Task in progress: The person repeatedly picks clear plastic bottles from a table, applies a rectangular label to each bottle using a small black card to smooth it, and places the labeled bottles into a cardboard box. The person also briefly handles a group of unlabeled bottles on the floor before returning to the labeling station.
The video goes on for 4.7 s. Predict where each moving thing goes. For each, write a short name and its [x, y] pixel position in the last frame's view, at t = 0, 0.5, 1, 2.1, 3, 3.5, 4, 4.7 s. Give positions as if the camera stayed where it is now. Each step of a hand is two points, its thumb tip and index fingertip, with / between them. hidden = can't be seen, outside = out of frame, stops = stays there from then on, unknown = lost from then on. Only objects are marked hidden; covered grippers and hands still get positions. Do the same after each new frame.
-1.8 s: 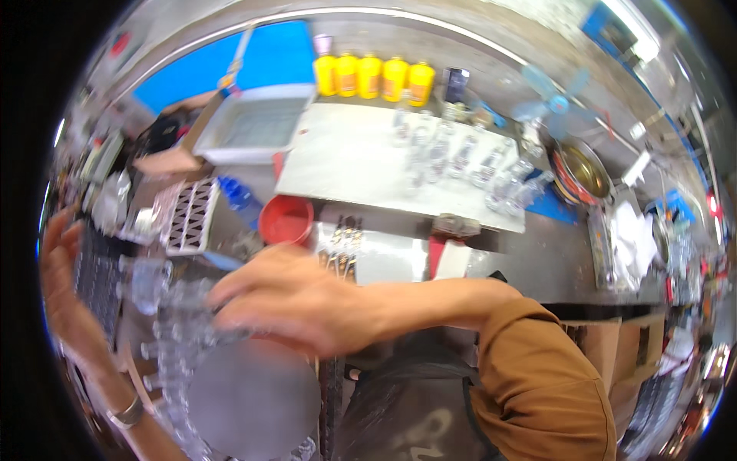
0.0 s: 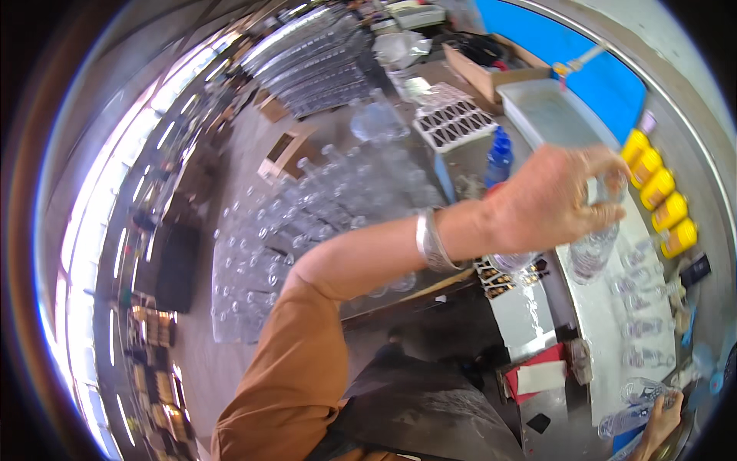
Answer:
pair of clear bottles: [558, 242] [160, 221] [193, 300] [217, 306] [220, 291] stops
bunch of three clear bottles: [636, 408] [310, 144] [182, 238] [221, 271] [230, 255] hidden hidden hidden
left hand: [614, 219]/[621, 177] [136, 177]/[136, 168] [176, 278]/[172, 277] [204, 287]/[193, 286] [208, 280]/[205, 278] [168, 278]/[172, 272] [226, 127]/[236, 114] [653, 266]/[658, 256]
right hand: [664, 397]/[672, 391] [383, 74]/[398, 20] [150, 234]/[151, 227] [212, 271]/[209, 262] [214, 247]/[222, 246] [197, 233]/[203, 226] [441, 238]/[447, 229] [669, 334]/[673, 332]

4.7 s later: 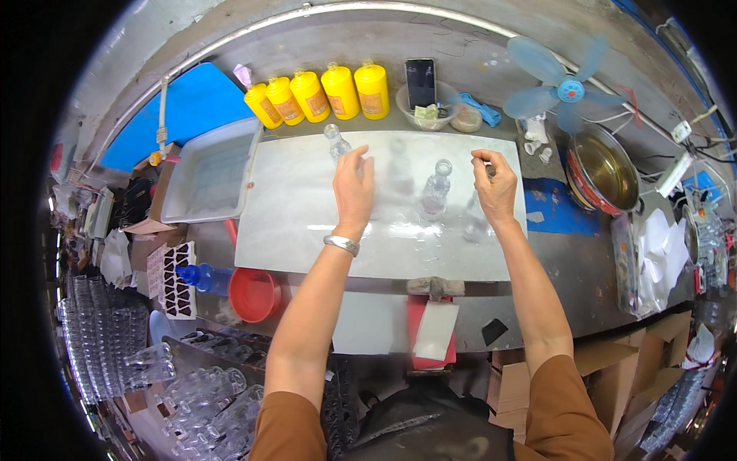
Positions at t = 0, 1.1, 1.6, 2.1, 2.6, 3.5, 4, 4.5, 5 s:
pair of clear bottles: [366, 159] [175, 313] hidden outside outside outside outside stops
bunch of three clear bottles: [458, 202] [425, 203] [157, 359] outside hidden outside stops
left hand: [372, 161]/[365, 147] [112, 289]/[104, 270] unknown
right hand: [473, 164]/[474, 155] [411, 171]/[406, 155] [97, 345]/[84, 304] unknown

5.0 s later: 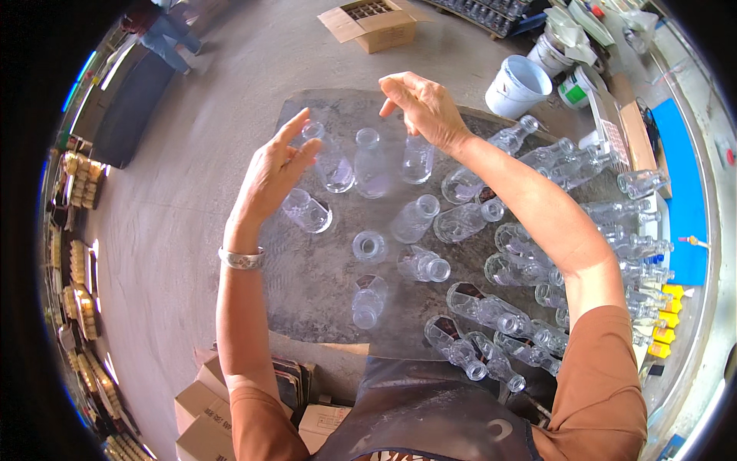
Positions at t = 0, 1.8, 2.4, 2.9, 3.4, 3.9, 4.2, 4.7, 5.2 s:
left hand: [318, 144]/[306, 113] [700, 389]/[705, 382] [619, 419]/[619, 418] [593, 424]/[592, 421] [558, 434]/[563, 431] [541, 433]/[547, 419] stops
right hand: [380, 84]/[381, 90] [480, 439]/[474, 441] [489, 437]/[485, 436] [500, 428]/[495, 425] [492, 436]/[488, 433] [508, 414]/[499, 409] [506, 417]/[495, 414] [497, 413]/[487, 409] [501, 419]/[489, 415]

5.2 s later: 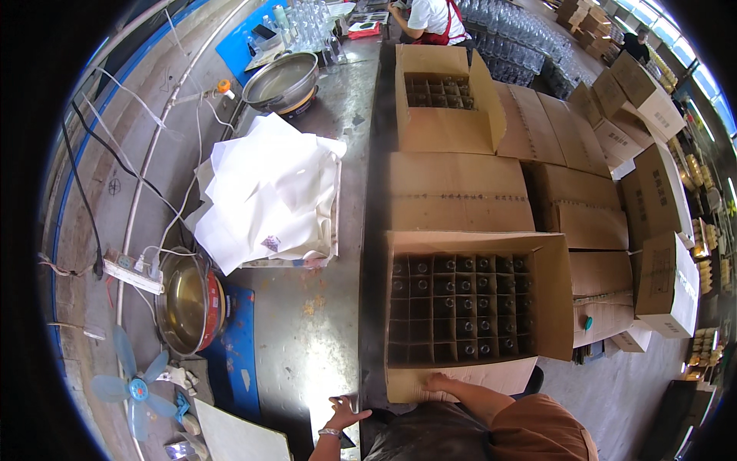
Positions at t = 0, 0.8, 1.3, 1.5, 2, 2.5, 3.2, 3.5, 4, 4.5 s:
right hand: [419, 391]/[429, 385] [419, 386]/[428, 383] [418, 386]/[427, 384] [419, 385]/[427, 382] [421, 386]/[427, 381] [429, 383]/[438, 381] [491, 320]/[493, 301] [499, 312]/[505, 283] [529, 315]/[534, 283] [586, 296]/[580, 271]

